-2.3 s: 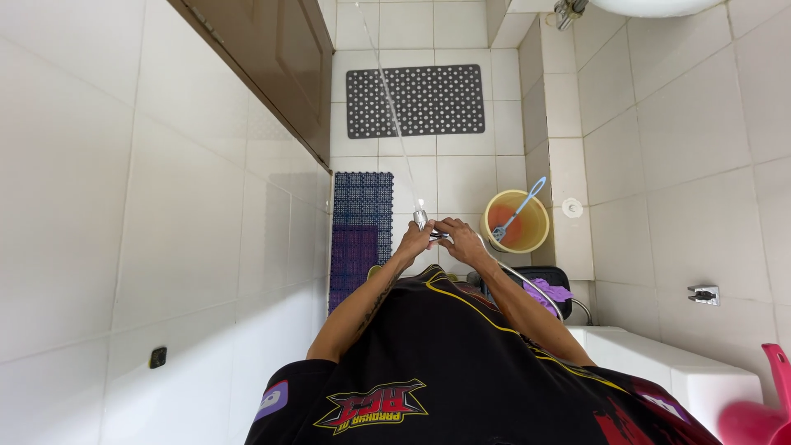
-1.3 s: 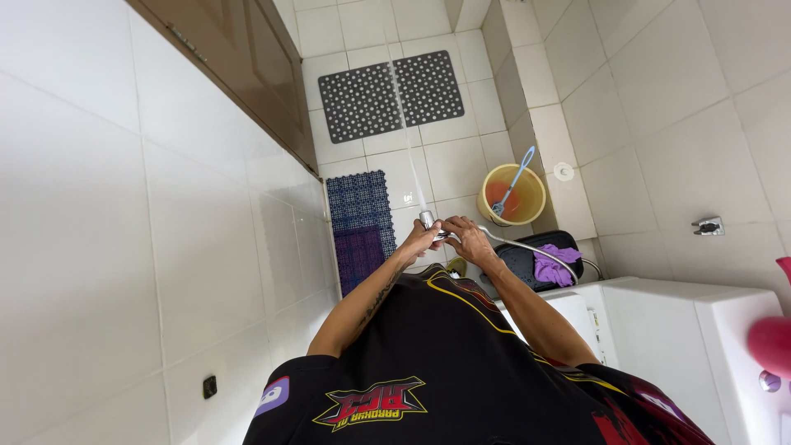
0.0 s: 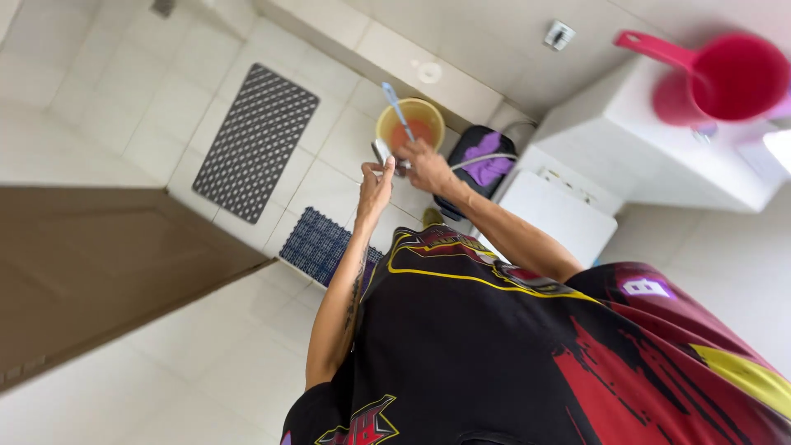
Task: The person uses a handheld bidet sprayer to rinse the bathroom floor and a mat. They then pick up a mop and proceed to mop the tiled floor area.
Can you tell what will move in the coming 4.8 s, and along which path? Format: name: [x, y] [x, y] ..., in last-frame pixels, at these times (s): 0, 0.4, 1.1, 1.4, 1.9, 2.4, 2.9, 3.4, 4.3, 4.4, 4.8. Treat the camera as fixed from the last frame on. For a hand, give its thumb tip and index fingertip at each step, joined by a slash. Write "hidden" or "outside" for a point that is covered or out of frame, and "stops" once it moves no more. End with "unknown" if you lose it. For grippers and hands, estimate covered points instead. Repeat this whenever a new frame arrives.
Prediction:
chrome handheld bidet sprayer: [388, 159] [561, 42] [561, 35] [564, 30] [566, 16] [561, 20] outside stops
string mop with yellow handle: hidden hidden hidden hidden hidden hidden outside outside [414, 400] [367, 387] [160, 324]
left hand: [391, 162]/[382, 173] [399, 176]/[397, 180] [339, 291]/[341, 296] [344, 284]/[347, 286] [341, 293]/[343, 293] [343, 294]/[347, 296] [342, 313]/[345, 314] outside [389, 412]/[405, 404] [334, 393]/[352, 389] [75, 354]/[94, 348]
right hand: [404, 171]/[400, 153] [530, 65]/[552, 50] [566, 35]/[592, 26] [568, 29]/[595, 19] [571, 19]/[601, 6] [562, 21]/[577, 12] [451, 95]/[447, 91] [297, 330]/[295, 333] [292, 195]/[293, 200] [288, 175]/[289, 180] [251, 113]/[252, 120]

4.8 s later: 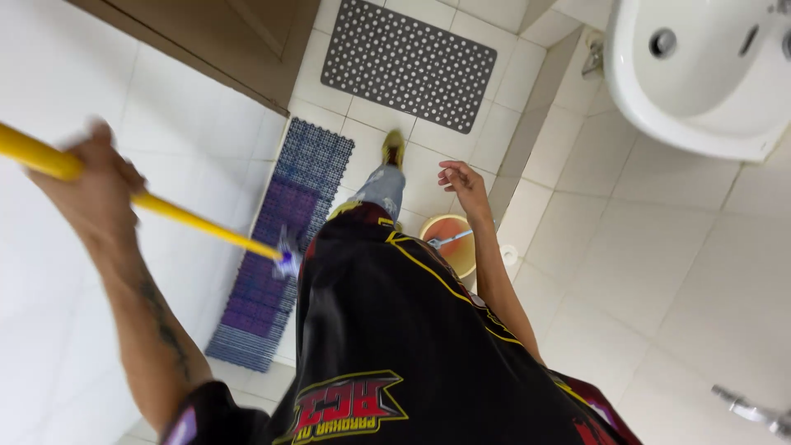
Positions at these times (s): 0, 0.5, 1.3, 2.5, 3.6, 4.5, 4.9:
string mop with yellow handle: [179, 214] outside outside [356, 54] outside outside outside
left hand: [92, 126]/[112, 148] outside outside unknown
right hand: [446, 169]/[439, 166] outside outside [368, 63]/[366, 61] outside outside outside

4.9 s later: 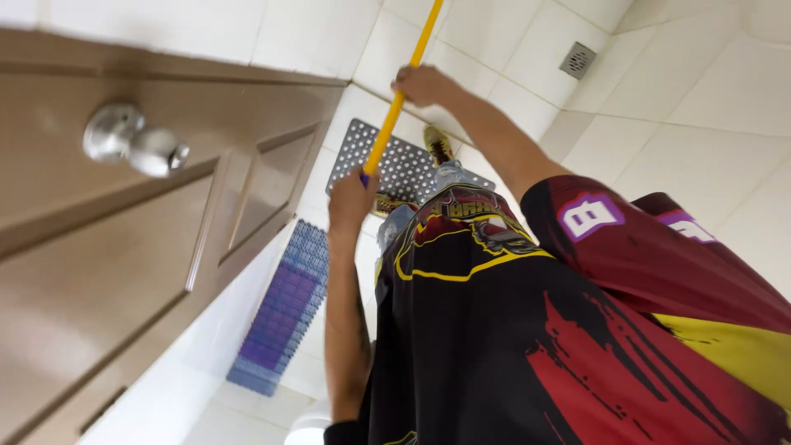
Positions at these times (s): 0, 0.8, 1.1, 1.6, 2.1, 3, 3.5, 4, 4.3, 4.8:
string mop with yellow handle: [413, 68] [317, 227] [354, 200] [392, 41] [351, 127] [400, 118] [412, 65] [345, 232] [362, 225] [418, 63]
left hand: [379, 173]/[367, 178] [271, 347]/[261, 346] [317, 306]/[311, 308] [336, 143]/[324, 153] [281, 258]/[270, 260] [359, 250]/[348, 254] [361, 189]/[349, 195] [308, 363]/[305, 369] [333, 350]/[332, 357] [392, 188]/[386, 192]
right hand: [404, 98]/[399, 91] [315, 263]/[309, 261] [353, 237]/[352, 230] [376, 97]/[366, 80] [321, 198]/[309, 181] [389, 193]/[383, 188] [384, 135]/[377, 118] [337, 301]/[334, 289] [363, 290]/[358, 277] [413, 136]/[406, 128]

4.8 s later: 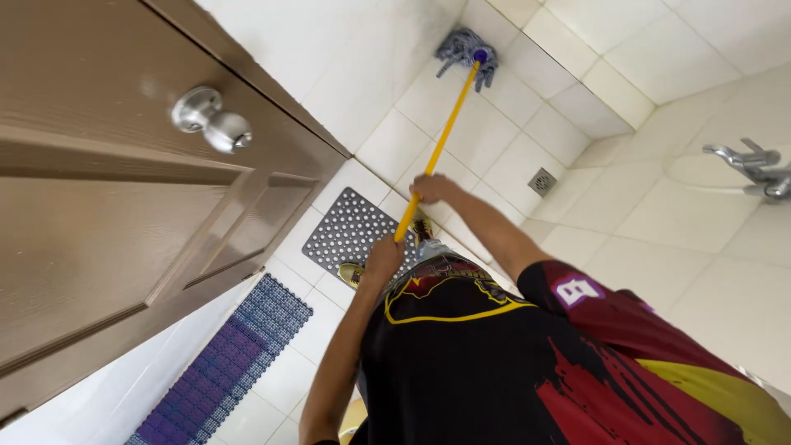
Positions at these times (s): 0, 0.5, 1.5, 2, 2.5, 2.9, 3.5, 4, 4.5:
string mop with yellow handle: [441, 143] [390, 180] [427, 185] [448, 166] [330, 262] [362, 233] [480, 171] [387, 251] [413, 236]
left hand: [401, 239]/[392, 243] [324, 290]/[313, 286] [344, 278]/[329, 279] [379, 236]/[362, 241] [197, 403]/[180, 407] [230, 352]/[212, 350] [413, 232]/[396, 228] [298, 388]/[284, 393] [311, 356]/[296, 358]
right hand: [420, 204]/[415, 196] [355, 244]/[351, 228] [374, 246]/[371, 231] [411, 201]/[410, 190] [270, 334]/[275, 320] [291, 304]/[299, 291] [449, 201]/[446, 188] [348, 314]/[349, 304] [367, 305]/[357, 284]

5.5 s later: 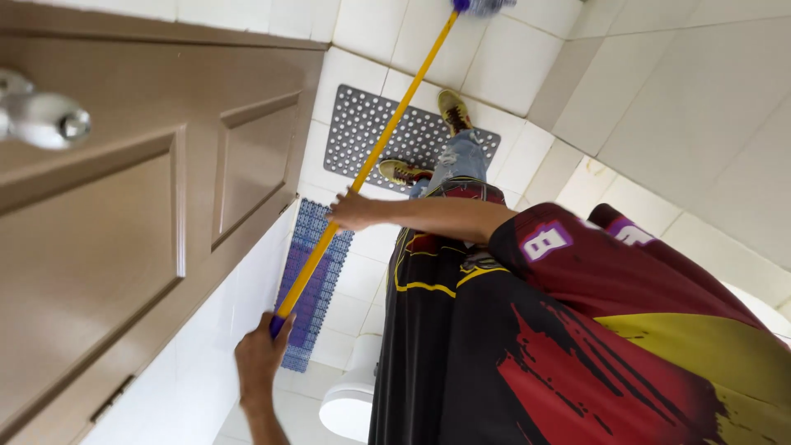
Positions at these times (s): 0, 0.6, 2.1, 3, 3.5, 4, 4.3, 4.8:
string mop with yellow handle: [381, 146] [389, 149] [364, 198] [363, 82] [336, 229] [327, 101] [335, 12] [312, 178]
left hand: [292, 317]/[279, 326] [306, 290]/[291, 294] [322, 354]/[311, 355] [336, 230]/[329, 233] [346, 384]/[339, 385] [333, 238]/[326, 243] [336, 153]/[328, 160] [276, 331]/[276, 334]
right hand: [338, 235]/[330, 217] [353, 221]/[350, 209] [355, 261]/[351, 252] [377, 117]/[362, 123] [359, 258]/[352, 269] [360, 141]/[340, 140] [374, 64]/[345, 46] [323, 229]/[310, 226]

